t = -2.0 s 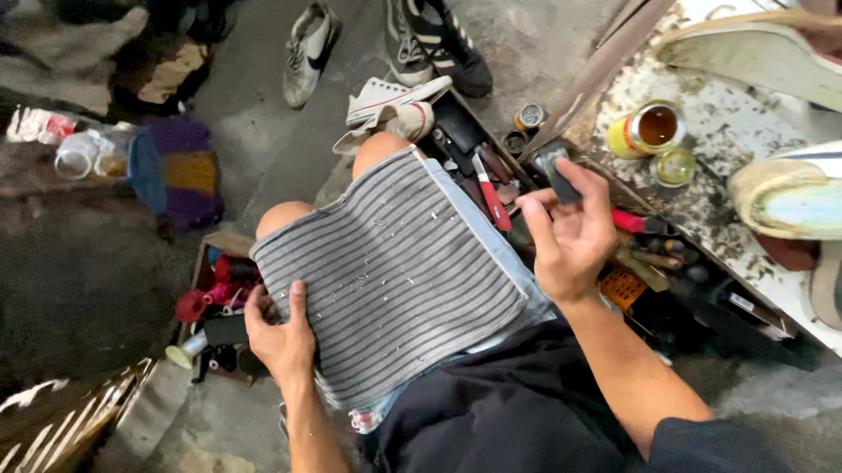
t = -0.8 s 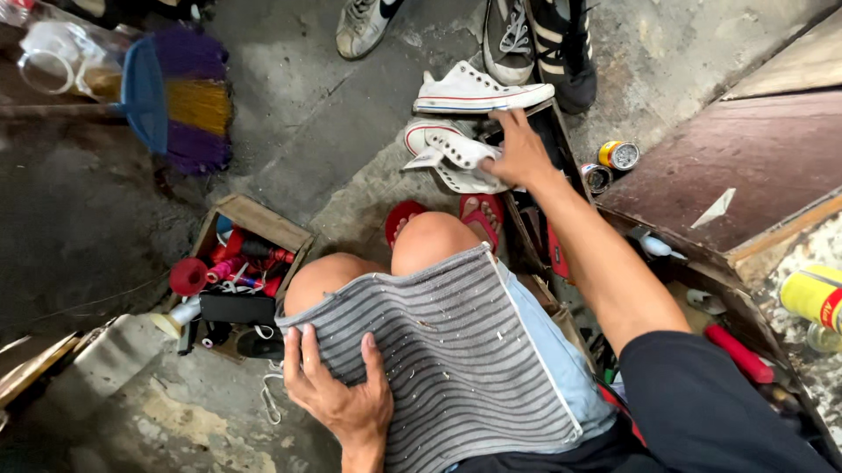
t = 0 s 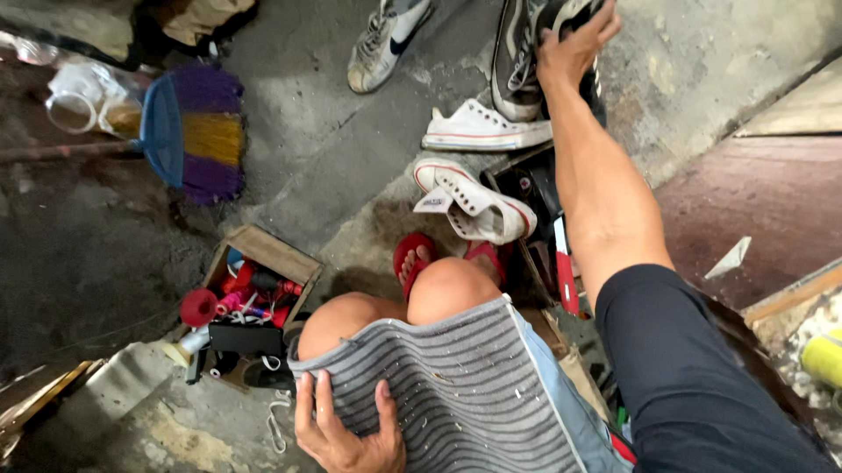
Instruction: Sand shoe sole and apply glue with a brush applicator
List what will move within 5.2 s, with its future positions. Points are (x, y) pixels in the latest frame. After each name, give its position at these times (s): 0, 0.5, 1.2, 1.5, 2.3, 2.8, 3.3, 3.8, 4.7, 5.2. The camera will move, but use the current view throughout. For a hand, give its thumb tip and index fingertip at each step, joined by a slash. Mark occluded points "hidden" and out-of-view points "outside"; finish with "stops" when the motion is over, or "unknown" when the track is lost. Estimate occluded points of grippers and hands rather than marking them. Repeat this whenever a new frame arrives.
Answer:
black sneaker with white stripes: (579, 46) (636, 36) (535, 423) (571, 407) (583, 441) outside (560, 444) (578, 433) (573, 432) (535, 401)
small dark gray block: hidden (756, 24) (787, 371) (774, 393) outside stops
gray striped cloth: (441, 392) (458, 406) outside stops
left hand: (379, 380)/(320, 377) (382, 382)/(323, 372) outside outside outside outside outside outside/(526, 460) outside/(509, 455) outside/(462, 411)
right hand: (552, 31)/outside (667, 61)/(774, 10) (737, 441)/(797, 321) (751, 429)/(769, 371) outside outside outside outside/(558, 472) outside outside/(534, 448)

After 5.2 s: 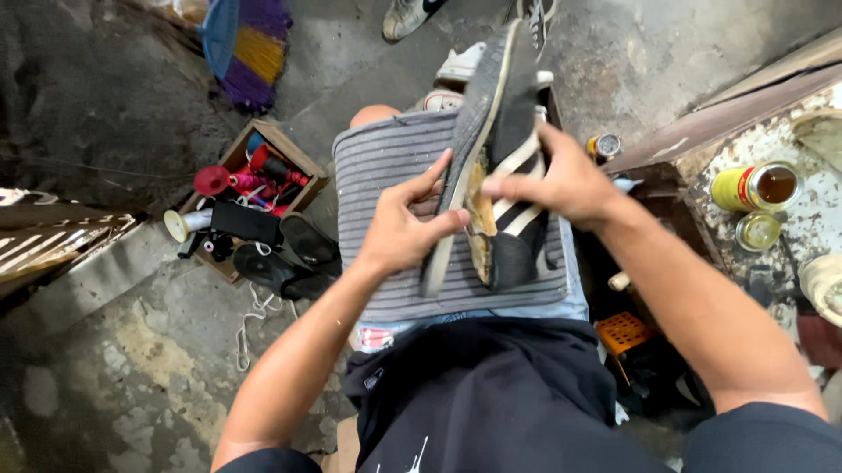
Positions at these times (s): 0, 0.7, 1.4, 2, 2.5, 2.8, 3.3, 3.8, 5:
black sneaker with white stripes: (500, 164) (491, 152) (485, 137) (474, 155) (474, 158) (482, 157) (502, 155) (502, 172) (508, 178)
left hand: (460, 215)/(443, 152) (474, 218)/(447, 162) (459, 201)/(430, 134) (511, 233)/(501, 188) (459, 168)/(449, 135) (492, 150)/(447, 120) (527, 156)/(479, 149) (512, 153)/(472, 158) (506, 156)/(497, 154)
right hand: (481, 195)/(495, 142) (472, 190)/(479, 157) (467, 197)/(485, 114) (508, 181)/(532, 103) (490, 180)/(511, 113) (482, 204)/(509, 113) (518, 190)/(526, 132) (530, 184)/(513, 163) (539, 187)/(525, 152)

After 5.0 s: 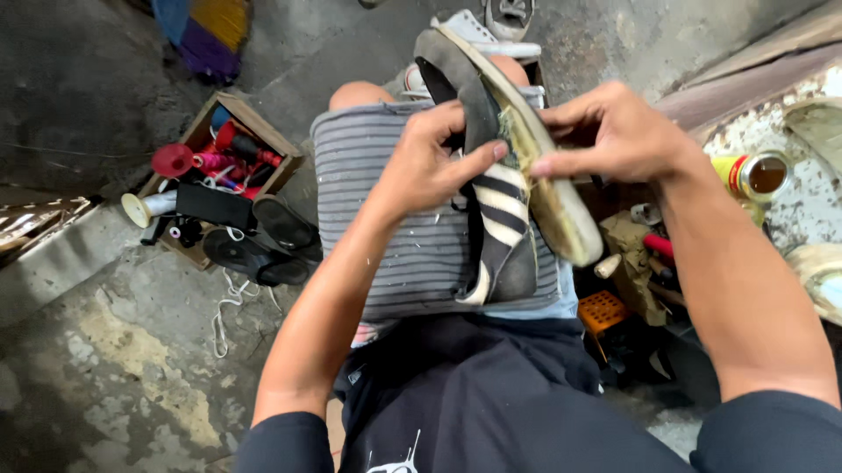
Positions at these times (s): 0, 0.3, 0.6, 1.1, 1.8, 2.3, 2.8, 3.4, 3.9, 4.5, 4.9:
black sneaker with white stripes: (503, 171) (493, 183) (490, 183) (510, 183) (497, 190) (486, 201) (496, 188) (508, 206) (512, 200) (500, 174) (490, 160)
left hand: (503, 148)/(493, 145) (507, 111)/(450, 149) (490, 123)/(491, 138) (488, 146)/(452, 164) (500, 186)/(476, 166) (450, 120)/(401, 122) (476, 148)/(453, 143) (495, 159)/(472, 149) (491, 134)/(471, 140) (481, 128)/(427, 77) (483, 172)/(435, 112)
right hand: (536, 181)/(520, 141) (497, 168)/(490, 123) (501, 164)/(481, 110) (542, 154)/(516, 123) (532, 201)/(504, 160) (517, 214)/(504, 161) (535, 181)/(521, 117) (538, 223)/(527, 139) (547, 208)/(520, 121) (523, 193)/(501, 114) (510, 162)/(501, 159)

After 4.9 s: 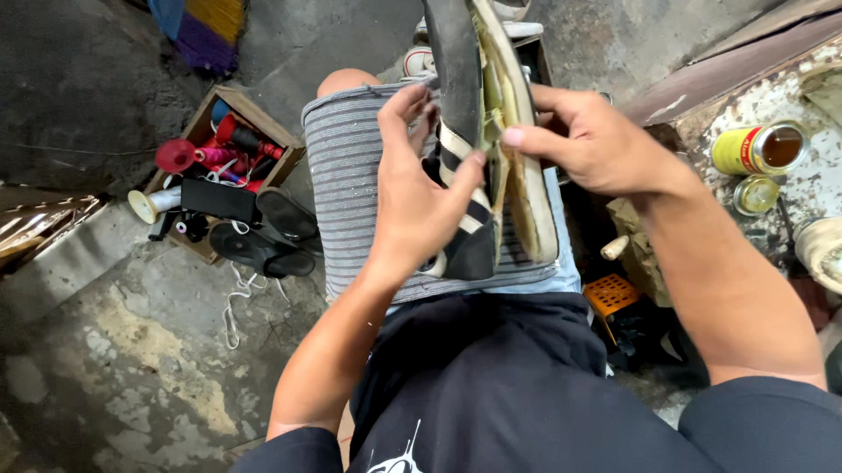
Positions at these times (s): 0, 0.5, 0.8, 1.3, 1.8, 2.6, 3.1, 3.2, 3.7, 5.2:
black sneaker with white stripes: (484, 138) (468, 142) (465, 140) (465, 147) (397, 180) (416, 158) (426, 141) (426, 142) (412, 140) (431, 143)
folded reddish sandpaper: hidden hidden hidden hidden hidden hidden (549, 77) (544, 109) (452, 101) (468, 127)
left hand: (477, 150)/(425, 89) (498, 170)/(435, 119) (466, 163)/(430, 122) (471, 162)/(440, 124) (401, 188)/(353, 161) (427, 177)/(390, 161) (438, 161)/(406, 139) (443, 161)/(409, 136) (431, 166)/(412, 153) (444, 167)/(426, 153)
right hand: (506, 139)/(497, 137) (484, 124)/(459, 111) (491, 128)/(483, 134) (485, 148)/(502, 130) (559, 168)/(559, 157) (553, 132)/(552, 129) (578, 50)/(581, 57) (574, 48)/(583, 57) (441, 110)/(451, 96) (465, 122)/(462, 128)

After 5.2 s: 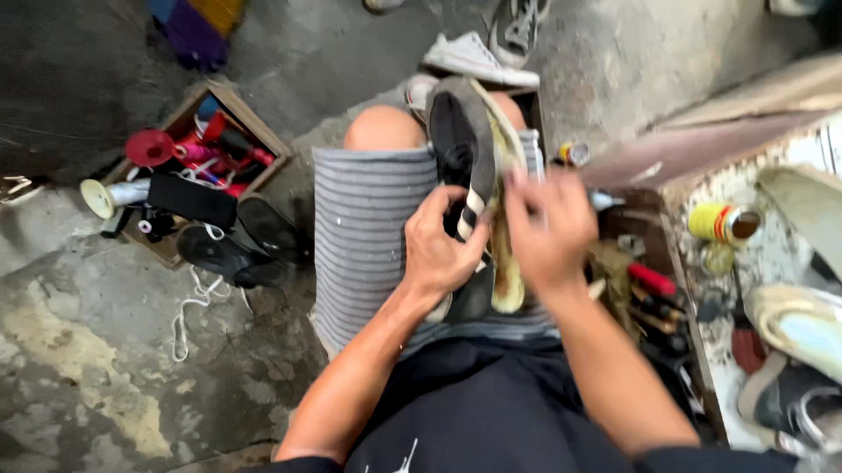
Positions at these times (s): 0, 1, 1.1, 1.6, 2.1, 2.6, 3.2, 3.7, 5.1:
folded reddish sandpaper: (518, 184) (515, 218) (509, 259) (514, 193) (519, 246) (525, 226) (521, 152) (507, 92) (521, 194)
right hand: (515, 178)/(513, 184) (512, 220)/(513, 233) (505, 257)/(509, 263) (511, 194)/(513, 202) (517, 246)/(517, 262) (520, 233)/(524, 230) (515, 151)/(516, 166) (507, 93)/(504, 85) (517, 194)/(515, 212)

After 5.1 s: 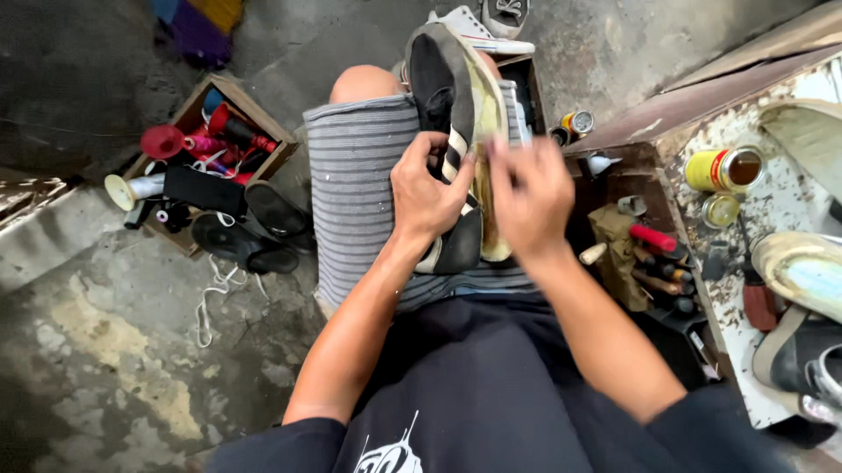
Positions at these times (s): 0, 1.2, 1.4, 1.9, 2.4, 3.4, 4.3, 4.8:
black sneaker with white stripes: (460, 147) (438, 191) (439, 159) (442, 167) (443, 167) (440, 168) (447, 154) (444, 138)
folded reddish sandpaper: (496, 145) (560, 145) (557, 88) (593, 112) (539, 110) (483, 142) (524, 134) (494, 153)
left hand: (472, 157)/(451, 146) (435, 179)/(410, 121) (425, 140)/(402, 93) (408, 201)/(397, 164) (459, 223)/(438, 171) (450, 216)/(436, 169) (449, 219)/(430, 152) (464, 159)/(375, 107)
right hand: (493, 146)/(492, 164) (565, 171)/(534, 160) (544, 117)/(538, 110) (571, 122)/(615, 73) (533, 119)/(537, 96) (503, 149)/(480, 134) (534, 129)/(525, 122) (465, 170)/(479, 144)

